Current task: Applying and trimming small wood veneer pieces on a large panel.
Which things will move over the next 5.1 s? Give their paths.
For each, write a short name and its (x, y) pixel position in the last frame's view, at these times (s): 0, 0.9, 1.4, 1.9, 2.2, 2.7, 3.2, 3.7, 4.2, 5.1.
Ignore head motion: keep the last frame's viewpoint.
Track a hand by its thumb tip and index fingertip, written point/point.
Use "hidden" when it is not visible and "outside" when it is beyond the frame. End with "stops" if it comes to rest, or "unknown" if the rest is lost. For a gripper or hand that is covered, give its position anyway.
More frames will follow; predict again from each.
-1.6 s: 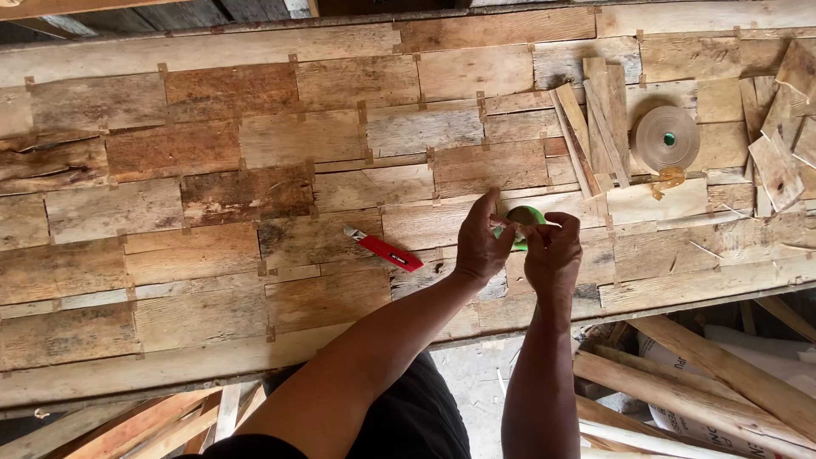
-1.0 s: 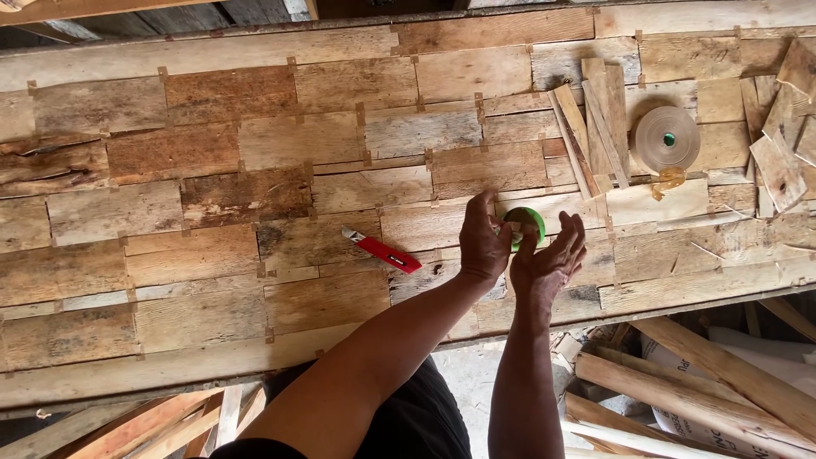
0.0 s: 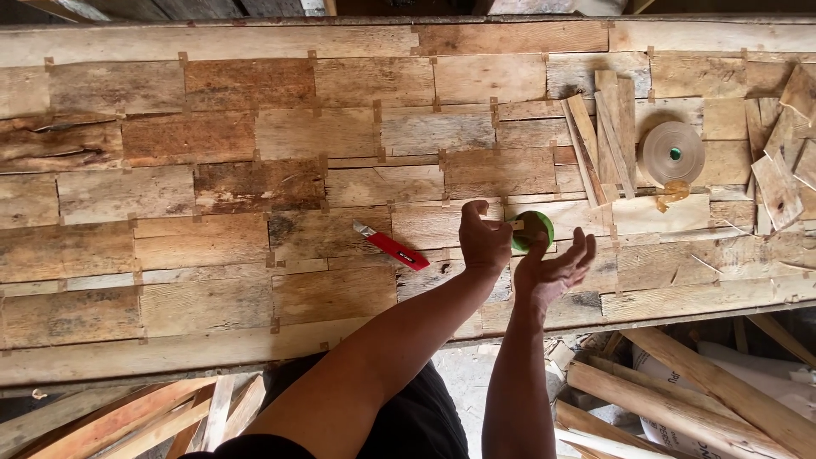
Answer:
small strip of brown paper tape: (518, 226) (319, 262) (165, 296) (94, 289) (25, 292) outside outside outside outside outside
left hand: (506, 225)/(485, 205) (306, 268)/(277, 242) (149, 304)/(113, 289) (20, 353)/outside outside outside outside outside outside outside
right hand: (547, 233)/(580, 231) (335, 256)/(339, 253) (177, 286)/(190, 285) (82, 288)/(96, 282) (17, 293)/(33, 291) outside outside outside outside outside

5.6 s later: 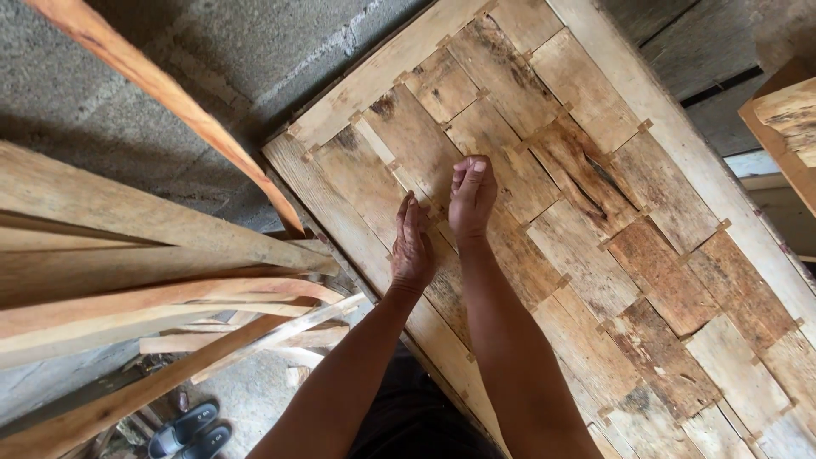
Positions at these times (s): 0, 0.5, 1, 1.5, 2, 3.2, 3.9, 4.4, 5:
red utility knife: outside outside outside outside outside outside outside outside (597, 350)
left hand: (419, 228)/(412, 196) (420, 224)/(408, 194) (421, 235)/(408, 208) (442, 263)/(430, 239) (554, 448)/(565, 415) outside (534, 438)/(530, 434) (421, 313)/(414, 312) (425, 261)/(416, 234)
right hand: (480, 162)/(458, 169) (456, 162)/(445, 166) (490, 324)/(489, 323) outside outside outside outside outside (576, 330)/(575, 322)

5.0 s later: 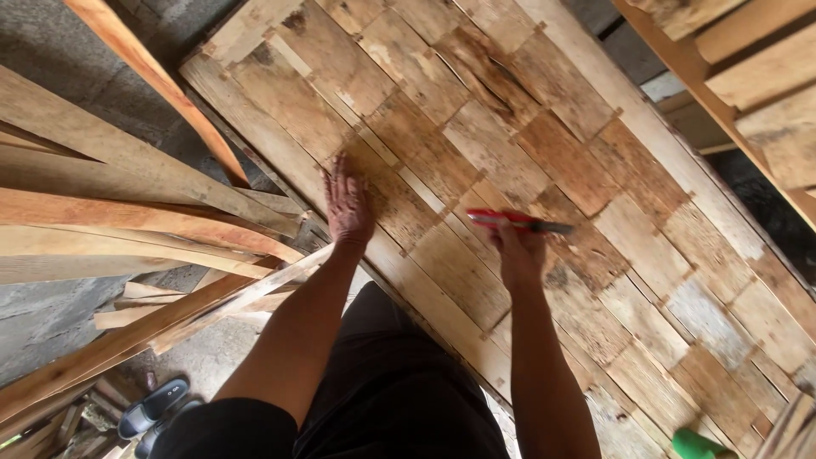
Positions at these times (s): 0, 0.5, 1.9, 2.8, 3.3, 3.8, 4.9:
red utility knife: (514, 222) (396, 116) (387, 114) (390, 100) (388, 100) (426, 68) (430, 65)
right hand: (503, 220)/(503, 215) (392, 120)/(397, 126) (392, 117)/(397, 125) (390, 108)/(394, 115) (385, 112)/(389, 118) (426, 77)/(437, 93) (422, 79)/(429, 86)

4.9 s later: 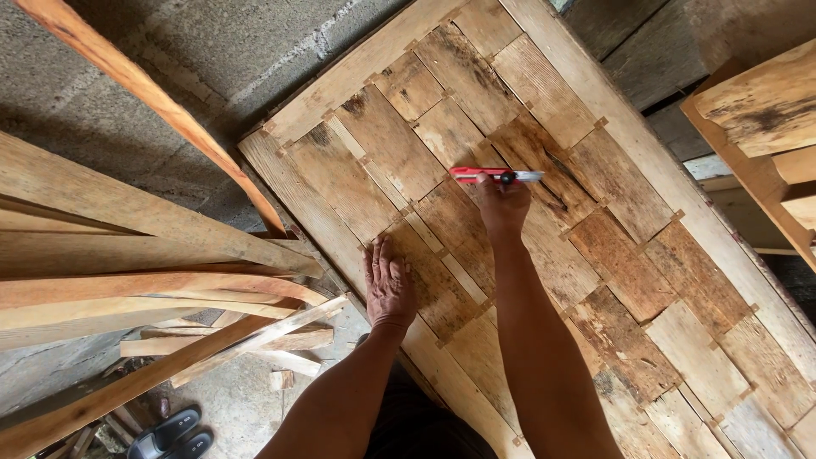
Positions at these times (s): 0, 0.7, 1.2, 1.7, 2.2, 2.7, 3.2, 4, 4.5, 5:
red utility knife: (493, 176) (526, 155) (514, 145) (536, 134) (533, 118) (563, 111) (558, 97) (631, 131) (618, 111) (621, 127)
right hand: (478, 176)/(484, 184) (516, 154)/(519, 162) (507, 142)/(518, 149) (527, 135)/(528, 143) (518, 121)/(528, 134) (551, 107)/(556, 118) (543, 95)/(553, 107) (621, 121)/(624, 131) (613, 107)/(615, 116) (623, 121)/(627, 127)

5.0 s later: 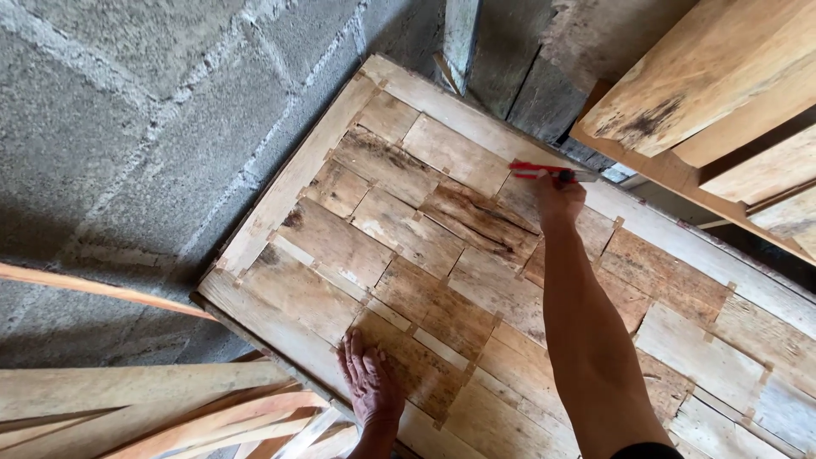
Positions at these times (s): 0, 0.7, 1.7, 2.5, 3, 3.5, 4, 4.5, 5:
red utility knife: (549, 173) (539, 194) (534, 202) (656, 231) (661, 238) (675, 244) (681, 234) (648, 269) (656, 277)
right hand: (549, 169)/(555, 172) (528, 193)/(532, 198) (519, 200)/(528, 210) (646, 226)/(653, 226) (651, 231)/(656, 235) (664, 236)/(669, 238) (671, 226)/(674, 230) (637, 267)/(642, 273) (646, 270)/(652, 277)

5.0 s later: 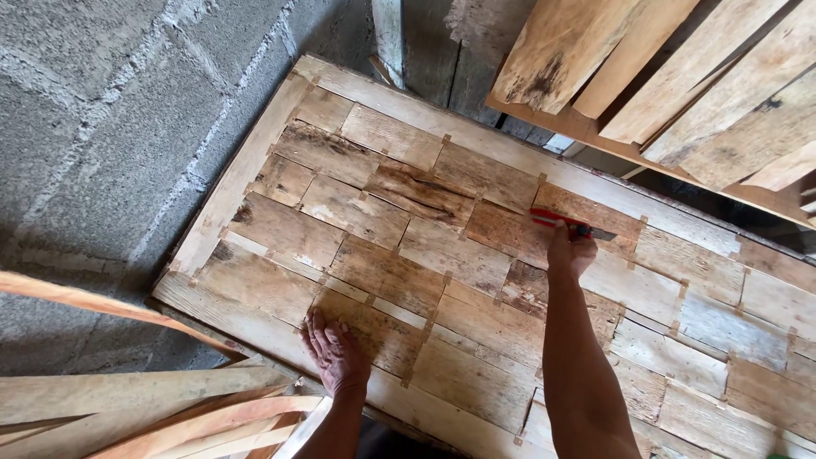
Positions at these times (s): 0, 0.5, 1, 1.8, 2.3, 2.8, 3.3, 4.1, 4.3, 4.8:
red utility knife: (570, 224) (550, 229) (511, 197) (514, 210) (497, 238) (506, 244) (492, 250) (434, 252) (433, 252) (437, 244)
right hand: (561, 220)/(568, 226) (542, 230)/(546, 235) (504, 194)/(510, 203) (505, 208)/(509, 216) (489, 239)/(495, 245) (497, 241)/(500, 245) (482, 251)/(488, 255) (425, 254)/(427, 257) (421, 255)/(424, 259) (429, 247)/(434, 255)

